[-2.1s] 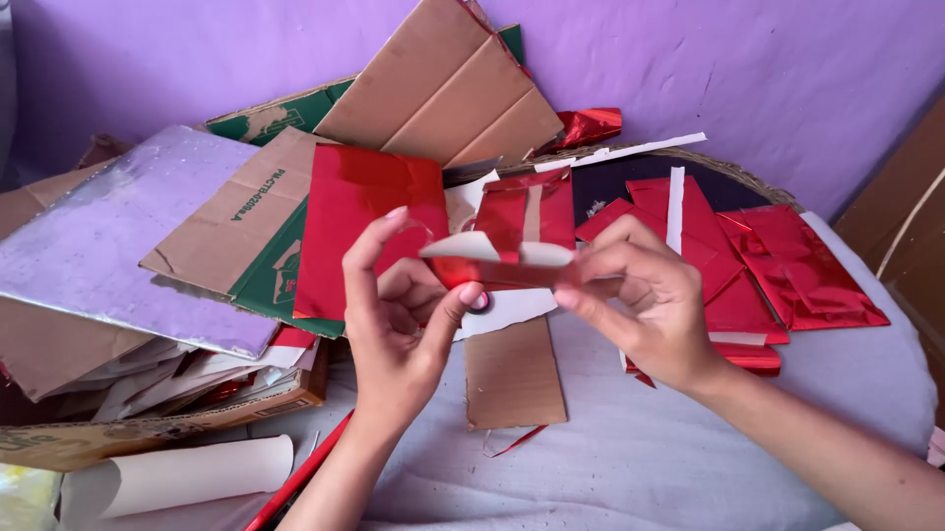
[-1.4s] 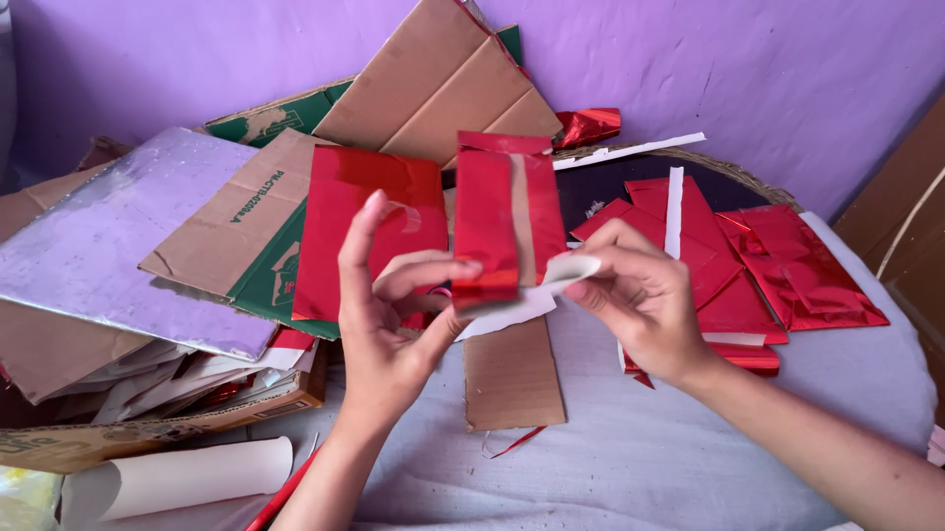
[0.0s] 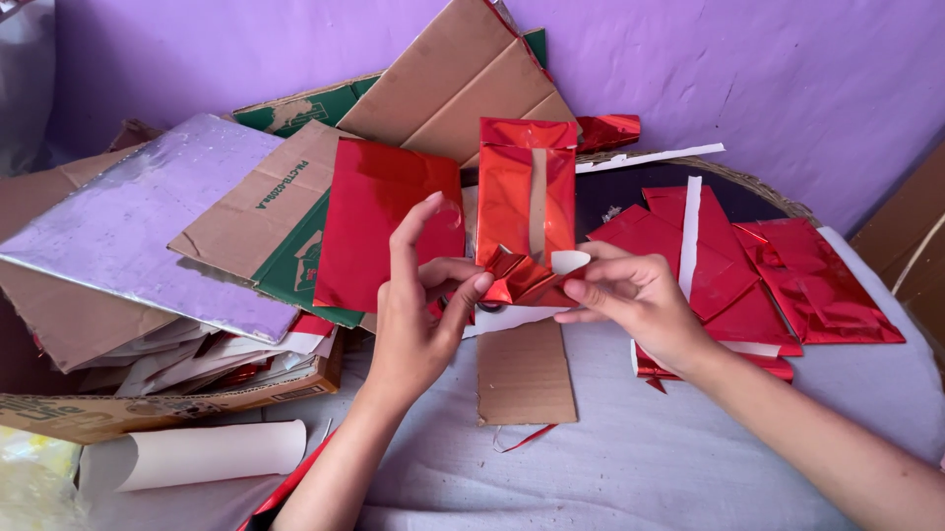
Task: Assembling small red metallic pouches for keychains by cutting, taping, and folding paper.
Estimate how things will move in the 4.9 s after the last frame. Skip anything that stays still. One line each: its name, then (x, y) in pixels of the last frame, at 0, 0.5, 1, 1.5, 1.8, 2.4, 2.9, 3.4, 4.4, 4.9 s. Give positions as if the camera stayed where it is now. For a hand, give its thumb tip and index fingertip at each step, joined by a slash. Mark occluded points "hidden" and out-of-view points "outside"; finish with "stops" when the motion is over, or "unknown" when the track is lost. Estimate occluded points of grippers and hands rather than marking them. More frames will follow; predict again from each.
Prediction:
red foil pouch with cardboard insert: (527, 209) (516, 250) (516, 277) (510, 272) (515, 284) (513, 278) (528, 283) (551, 301) (610, 221) (578, 292)
black and pink scissors: (489, 302) (489, 302) (489, 302) (489, 302) (489, 302) hidden hidden (476, 307) (457, 239) (478, 273)
roll of clear tape: hidden hidden hidden hidden hidden hidden (497, 244) (497, 244) (493, 246) (559, 292)
left hand: (483, 279)/(435, 202) (488, 320)/(465, 211) (471, 357)/(501, 238) (505, 346)/(509, 259) (508, 385)/(518, 266) (515, 372)/(517, 261) (506, 337)/(513, 250) (491, 305)/(434, 217) (430, 273)/(376, 179) (449, 270)/(447, 163)
right hand: (572, 289)/(559, 292) (581, 298)/(560, 273) (572, 348)/(559, 340) (550, 334)/(548, 333) (564, 372)/(556, 348) (570, 355)/(568, 353) (553, 360)/(545, 324) (570, 298)/(587, 245) (623, 217)/(622, 198) (586, 260)/(580, 239)

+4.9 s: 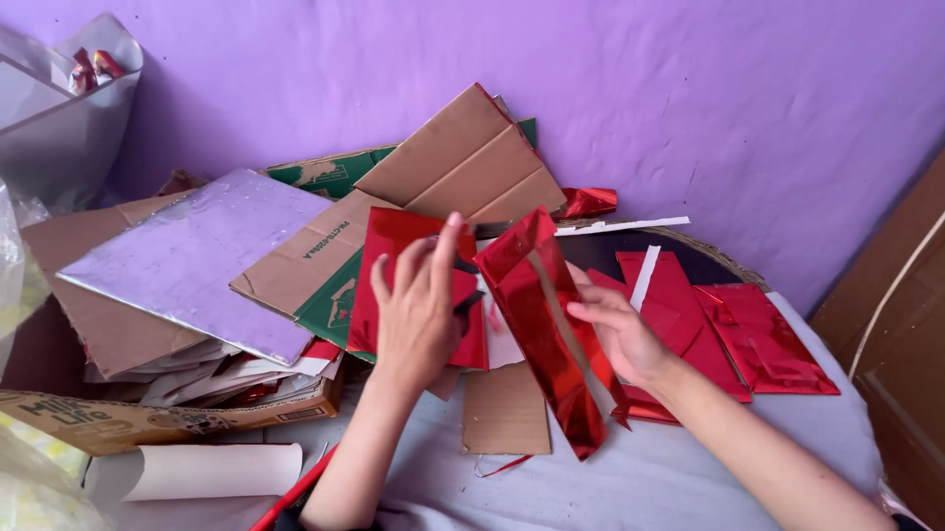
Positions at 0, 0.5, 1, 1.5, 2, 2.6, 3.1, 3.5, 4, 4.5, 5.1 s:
red foil pouch with cardboard insert: (552, 330) (613, 356) (571, 281) (647, 199) (647, 204) (636, 219) (648, 220) (646, 220) (638, 239) (636, 243) (633, 247)
black and pink scissors: (467, 299) (487, 338) (436, 262) (500, 315) (496, 313) (481, 308) (478, 306) (480, 309) (470, 307) (466, 304) (462, 306)
roll of clear tape: (537, 333) (591, 373) (618, 393) (611, 400) stops
left hand: (442, 308)/(446, 217) (464, 338)/(483, 234) (423, 310)/(375, 205) (488, 360)/(463, 250) (453, 343)/(462, 257) (435, 323)/(445, 259) (433, 325)/(438, 259) (430, 325)/(436, 269) (413, 312)/(420, 286) (419, 292)/(423, 265) (420, 293)/(429, 263)
right hand: (559, 303)/(554, 285) (590, 309)/(569, 306) (597, 260)/(587, 249) (653, 228)/(656, 234) (655, 238)/(659, 244) (630, 258)/(632, 255) (638, 266)/(638, 264) (639, 261)/(638, 262) (609, 266)/(610, 259) (603, 271)/(599, 261) (603, 280)/(598, 270)

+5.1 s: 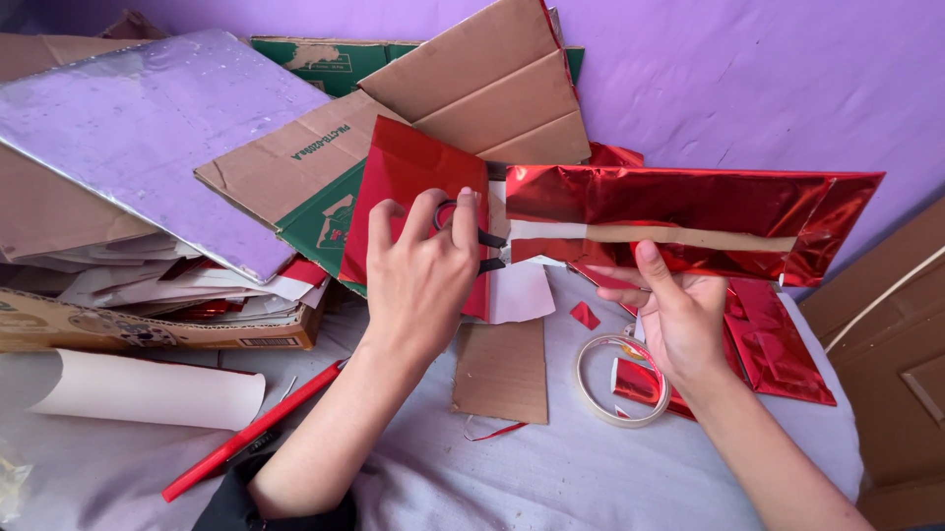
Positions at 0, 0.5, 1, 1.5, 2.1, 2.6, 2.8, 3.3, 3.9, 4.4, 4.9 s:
red foil pouch with cardboard insert: (691, 223) (694, 229) (667, 224) (647, 231) (651, 239) (652, 243) (644, 246) (701, 206) (647, 270) (694, 207) (685, 188)
black and pink scissors: (493, 252) (496, 257) (506, 255) (502, 265) (500, 271) (508, 270) (506, 271) (511, 245) (543, 281) (471, 221) (486, 233)
small red foil offcut: hidden hidden (536, 232) (531, 247) (518, 250) (552, 278) (568, 270) (608, 249) hidden hidden (533, 328)
left hand: (445, 227)/(465, 193) (441, 239)/(461, 215) (452, 276)/(461, 240) (465, 288)/(467, 255) (462, 293)/(466, 259) (461, 291)/(466, 259) (457, 289)/(463, 258) (469, 278)/(483, 222) (529, 274)/(521, 222) (502, 213)/(461, 166) (490, 265)/(478, 192)
right hand: (647, 252)/(641, 241) (642, 257)/(637, 245) (629, 250)/(614, 237) (618, 257)/(603, 241) (615, 266)/(604, 248) (604, 264)/(600, 243) (601, 267)/(596, 248) (659, 229)/(658, 221) (576, 283)/(578, 286) (635, 224)/(658, 215) (685, 211)/(688, 220)

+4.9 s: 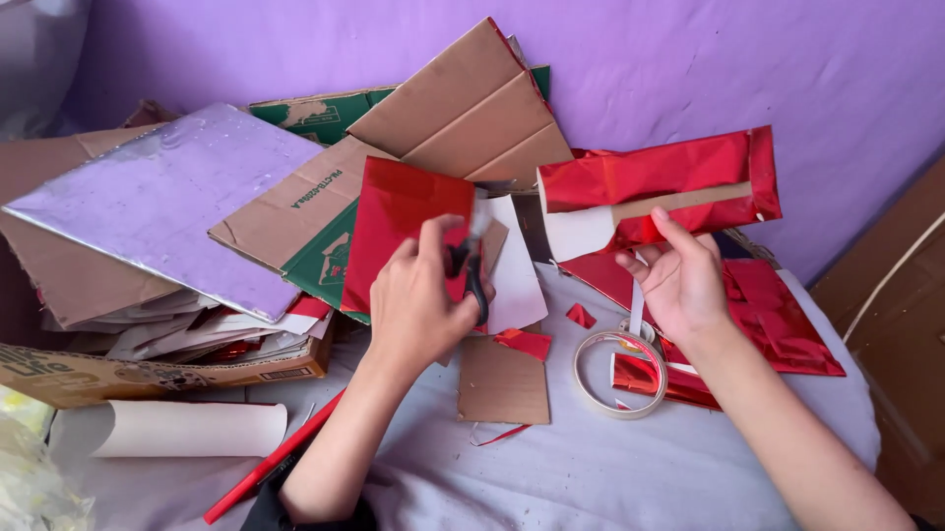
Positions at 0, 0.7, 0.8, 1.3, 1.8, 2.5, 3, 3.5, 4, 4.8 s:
red foil pouch with cardboard insert: (659, 192) (664, 183) (671, 179) (685, 175) (682, 174) (670, 176) (660, 185) (646, 193) (646, 190) (622, 226)
black and pink scissors: (470, 263) (500, 282) (505, 290) (502, 291) (498, 298) (500, 295) (504, 292) (504, 299) (504, 301) (472, 261)
left hand: (476, 291)/(457, 226) (497, 326)/(498, 260) (503, 336)/(509, 272) (493, 331)/(493, 276) (490, 333)/(495, 287) (493, 335)/(493, 300) (487, 337)/(496, 296) (481, 340)/(493, 307) (483, 347)/(494, 303) (426, 255)/(462, 207)
right hand: (662, 213)/(668, 222) (678, 207)/(703, 196) (684, 206)/(711, 192) (692, 202)/(732, 180) (671, 211)/(723, 176) (654, 219)/(710, 181) (641, 224)/(696, 184) (628, 233)/(673, 190) (626, 233)/(671, 187) (642, 223)/(666, 204)

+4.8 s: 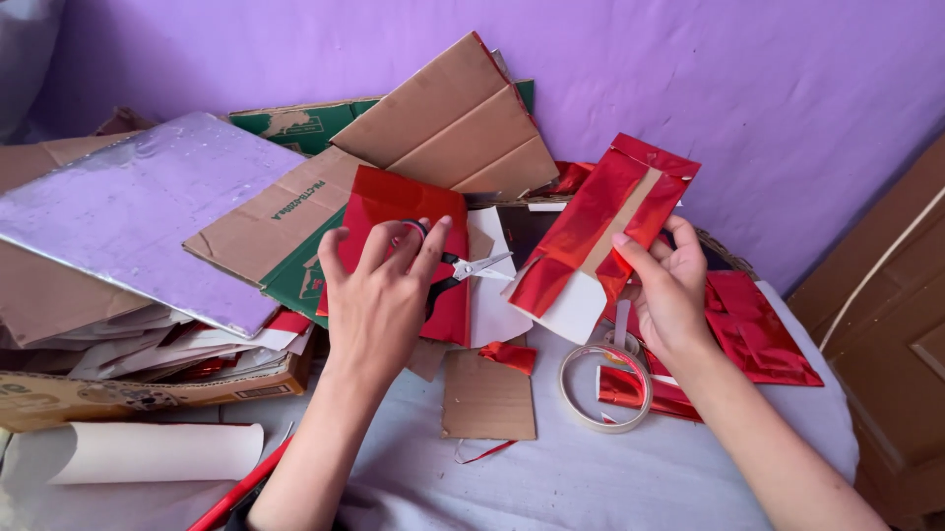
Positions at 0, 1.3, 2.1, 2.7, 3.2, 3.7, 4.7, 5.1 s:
red foil pouch with cardboard insert: (602, 236) (566, 253) (560, 266) (558, 266) (556, 257) (553, 260) (512, 305) (515, 307)
black and pink scissors: (455, 271) (462, 282) (472, 298) (478, 303) (478, 300) (268, 219) (254, 229) (224, 240)
curled rectangular red foil offcut: hidden (500, 323) (512, 337) (512, 344) (503, 400) stops
left hand: (407, 266)/(444, 217) (437, 258)/(466, 234) (449, 261)/(464, 262) (449, 263)/(462, 270) (452, 275)/(458, 279) (290, 246)/(234, 211) (257, 249)/(231, 230) (436, 390)/(435, 371)
right hand: (622, 233)/(645, 215) (576, 257)/(605, 232) (570, 263)/(593, 235) (566, 268)/(593, 237) (560, 270)/(585, 237) (571, 260)/(607, 225) (536, 326)/(530, 302) (519, 421)/(494, 351)

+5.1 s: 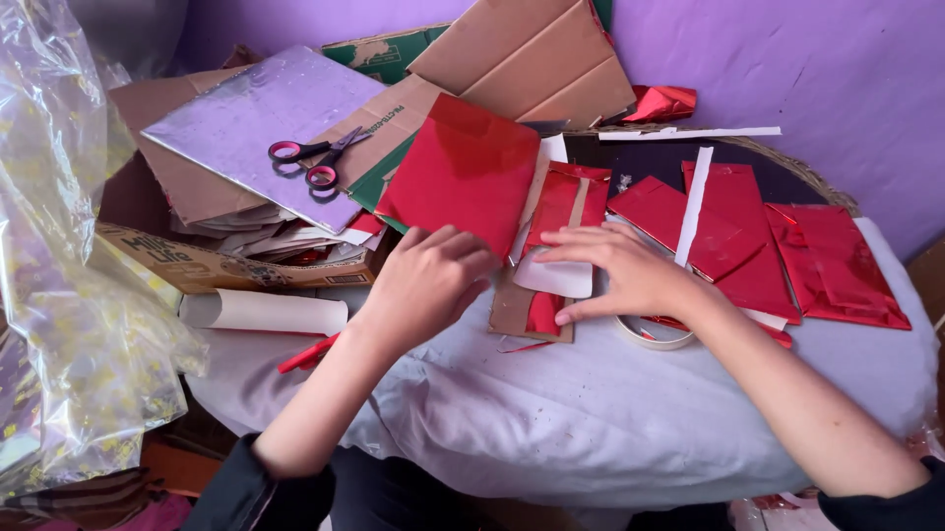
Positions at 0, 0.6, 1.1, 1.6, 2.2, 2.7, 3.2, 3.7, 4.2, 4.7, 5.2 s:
red foil pouch with cardboard insert: (567, 229) (567, 229) (567, 229) (567, 229) (567, 229) (567, 229) (567, 229) (557, 229) (555, 211) (563, 211) (569, 213)
small piece of clear tape: hidden (521, 258) (510, 249) (538, 185) (567, 224) (576, 230) (525, 198) (538, 194) (538, 188) (543, 171) (531, 168)
large red foil-covered panel: (462, 177) (462, 177) (462, 177) (462, 177) (462, 177) (462, 177) (462, 173) (458, 167) (470, 152) stops
left hand: (482, 288)/(482, 271) (510, 270)/(512, 250) (505, 257)/(505, 253) (531, 191)/(536, 185) (570, 226)/(570, 202) (578, 235)/(578, 215) (522, 191)/(527, 191) (490, 256)/(529, 181) (524, 247)/(538, 182) (519, 231)/(535, 165) (522, 233)/(525, 162)
right hand: (557, 324)/(542, 264) (569, 298)/(564, 272) (567, 300)/(565, 274) (593, 230)/(582, 219) (574, 237)/(575, 216) (582, 234)/(577, 238) (605, 266)/(599, 257) (595, 280)/(590, 268) (597, 282)/(588, 265) (592, 250)/(592, 222) (590, 242)/(594, 227)

